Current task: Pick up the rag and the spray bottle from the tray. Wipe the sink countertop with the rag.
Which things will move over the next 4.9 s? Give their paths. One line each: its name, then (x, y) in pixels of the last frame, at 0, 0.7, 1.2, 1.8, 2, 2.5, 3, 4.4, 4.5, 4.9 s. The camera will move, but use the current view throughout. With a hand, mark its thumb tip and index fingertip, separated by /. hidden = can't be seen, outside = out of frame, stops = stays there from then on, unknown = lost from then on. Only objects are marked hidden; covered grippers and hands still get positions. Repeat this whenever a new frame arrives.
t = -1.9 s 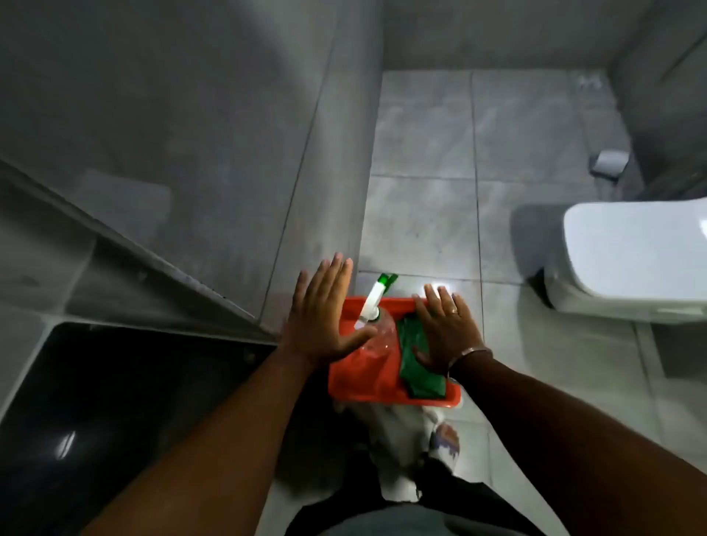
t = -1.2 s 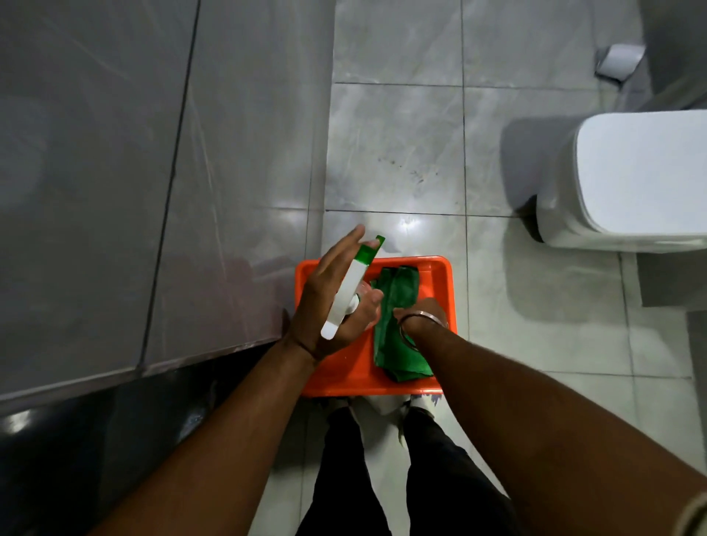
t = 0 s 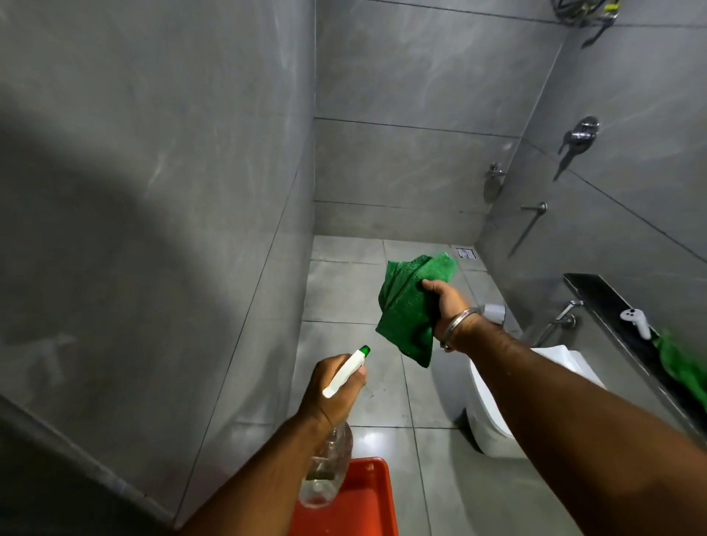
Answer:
green rag: (411, 304) (392, 397) (398, 510) outside outside outside outside outside outside outside
clear spray bottle with white and green nozzle: (331, 440) (313, 477) outside stops
left hand: (366, 368)/(367, 376) (330, 437)/(318, 416) outside outside outside outside outside outside outside outside
right hand: (417, 285)/(409, 287) (400, 376)/(389, 375) (398, 485)/(384, 486) outside outside outside outside outside outside outside

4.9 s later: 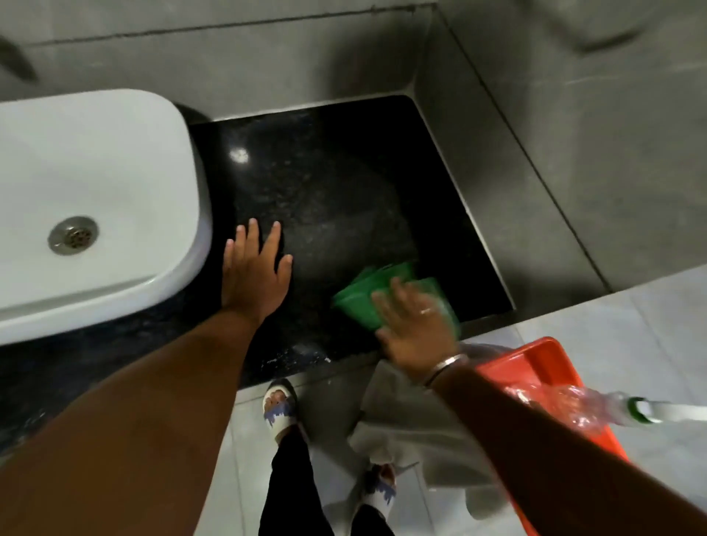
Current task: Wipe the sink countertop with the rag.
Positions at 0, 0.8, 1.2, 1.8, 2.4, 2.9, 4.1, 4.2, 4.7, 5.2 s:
green rag: (395, 304) (264, 345) (22, 403) outside outside outside outside outside outside outside
left hand: (284, 261)/(271, 229) outside outside outside outside outside outside outside outside outside
right hand: (384, 334)/(384, 300) (245, 357)/(277, 318) (6, 433)/(38, 378) outside outside outside outside outside outside outside

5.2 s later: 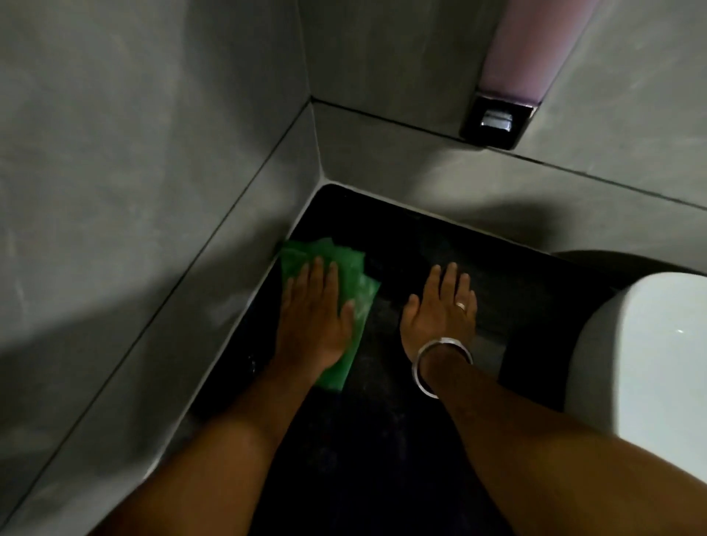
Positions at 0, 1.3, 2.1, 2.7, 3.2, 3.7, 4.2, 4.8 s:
green rag: (329, 304) (336, 280) (353, 510) (212, 534) outside outside (252, 395) (208, 474)
left hand: (348, 305)/(327, 270) (349, 286)/(330, 248) outside/(346, 469) (213, 533)/(201, 520) (195, 516)/(219, 485) outside/(131, 518) (267, 436)/(249, 384) (225, 519)/(204, 494)

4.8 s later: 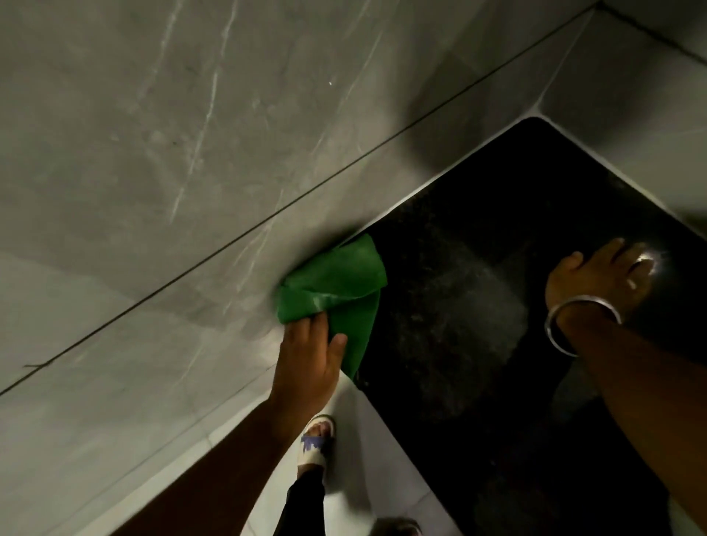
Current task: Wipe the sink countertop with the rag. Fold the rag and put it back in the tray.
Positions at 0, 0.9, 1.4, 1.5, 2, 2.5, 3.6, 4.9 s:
green rag: (337, 298) (451, 406) (435, 416) (446, 430) outside hidden hidden hidden
left hand: (342, 331)/(326, 311) (445, 415)/(447, 401) (480, 393)/(481, 378) (503, 409)/(495, 384) unknown
right hand: (578, 256)/(625, 243) (540, 334)/(550, 322) (540, 433)/(543, 435) (609, 464)/(611, 473) unknown

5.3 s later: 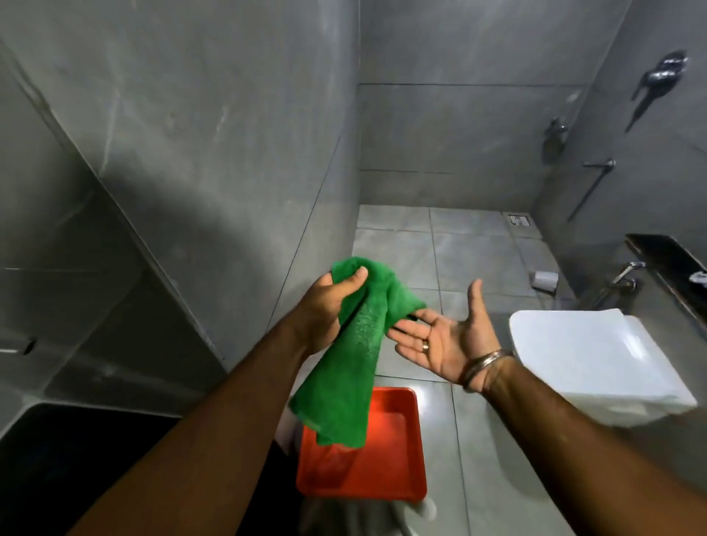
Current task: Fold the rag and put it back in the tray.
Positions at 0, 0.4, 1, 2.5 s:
green rag: (353, 348) (333, 338) (368, 319) (397, 398)
left hand: (367, 271)/(378, 274) (314, 267)/(326, 269) (333, 281)/(324, 248) (394, 355)/(380, 357)
right hand: (467, 281)/(394, 315) (385, 290)/(366, 288) (415, 298)/(420, 251) (405, 426)/(411, 425)

